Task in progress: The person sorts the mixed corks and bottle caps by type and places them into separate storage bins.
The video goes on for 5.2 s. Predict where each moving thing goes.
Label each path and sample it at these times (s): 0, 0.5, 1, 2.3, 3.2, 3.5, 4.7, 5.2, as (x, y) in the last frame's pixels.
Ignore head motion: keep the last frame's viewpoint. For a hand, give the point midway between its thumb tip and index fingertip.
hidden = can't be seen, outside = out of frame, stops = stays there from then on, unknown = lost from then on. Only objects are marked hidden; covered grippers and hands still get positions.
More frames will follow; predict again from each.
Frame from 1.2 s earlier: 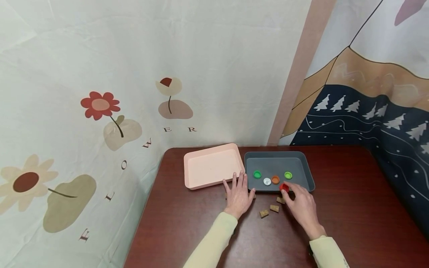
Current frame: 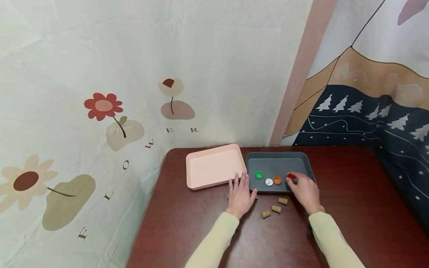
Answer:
pink tray: (216, 167) (216, 167) (216, 167) (216, 167) (216, 167) (216, 167) (216, 168) (224, 174)
right hand: (284, 177) (280, 181) (283, 180) (281, 186) (275, 194) (275, 196) (278, 197) (282, 199)

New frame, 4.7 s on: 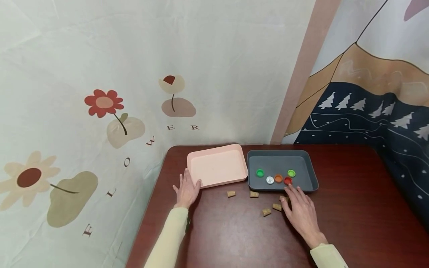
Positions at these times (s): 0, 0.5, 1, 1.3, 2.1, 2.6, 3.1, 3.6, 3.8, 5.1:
pink tray: (217, 166) (225, 171) stops
dark gray tray: (282, 170) (289, 172) stops
brown cork: (266, 212) (266, 212) (266, 212) (266, 212) (266, 212) (266, 212) (261, 201) (252, 184) (248, 180) (240, 174)
left hand: (187, 175) (193, 178) (196, 178) stops
right hand: (279, 195) (283, 198) (273, 205) (263, 212) (260, 215) (261, 214) (256, 205) (246, 186) (244, 181) (233, 173)

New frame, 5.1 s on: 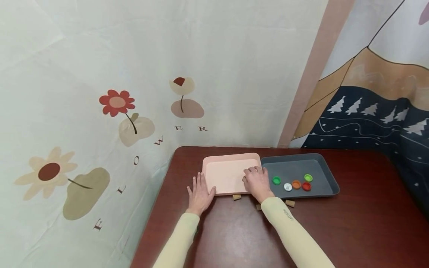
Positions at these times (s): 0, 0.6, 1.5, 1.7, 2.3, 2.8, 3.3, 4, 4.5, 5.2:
brown cork: hidden hidden (282, 210) (282, 210) (282, 210) (281, 210) (281, 211) (272, 197) (262, 187) (244, 183)
right hand: (239, 175) (251, 177) (275, 201) (276, 206) (277, 212) (278, 213) (278, 212) (267, 199) (256, 190) (238, 185)

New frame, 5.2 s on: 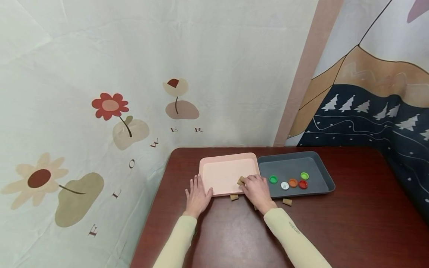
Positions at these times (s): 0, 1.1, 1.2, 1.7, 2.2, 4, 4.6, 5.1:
brown cork: (259, 207) (259, 207) (259, 207) (259, 207) (259, 207) (257, 210) (257, 204) (254, 192)
right hand: (235, 185) (240, 184) (241, 184) (249, 195) (249, 205) (253, 212) (250, 206) (247, 193)

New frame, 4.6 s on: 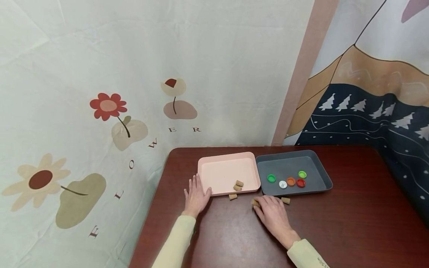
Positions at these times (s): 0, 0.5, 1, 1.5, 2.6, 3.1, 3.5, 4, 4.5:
brown cork: (255, 203) (252, 191) (245, 178) (241, 176) (241, 178) (254, 171) stops
right hand: (249, 205) (246, 192) (240, 179) (236, 178) (237, 176) (240, 181) (249, 187) (266, 192) (279, 198)

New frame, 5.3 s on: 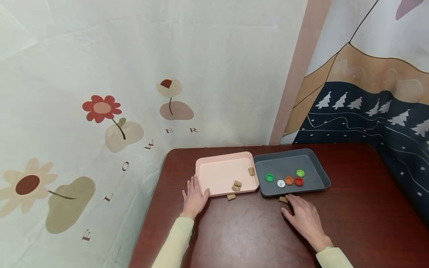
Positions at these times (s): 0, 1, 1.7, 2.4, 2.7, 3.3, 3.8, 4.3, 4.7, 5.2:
pink tray: (227, 174) (227, 174) (227, 174) (227, 174) (227, 174) (227, 174) (227, 174) (225, 174) (228, 173) (236, 171)
dark gray tray: (292, 172) (292, 172) (292, 172) (292, 172) (292, 172) (292, 172) (292, 172) (291, 171) (293, 171) (302, 172)
brown cork: (284, 199) (287, 201) (282, 195) (256, 180) (250, 177) (238, 177) (237, 178) (244, 168) stops
right hand: (280, 204) (283, 203) (277, 196) (252, 182) (246, 179) (234, 178) (236, 181) (242, 183) (248, 192) (255, 194)

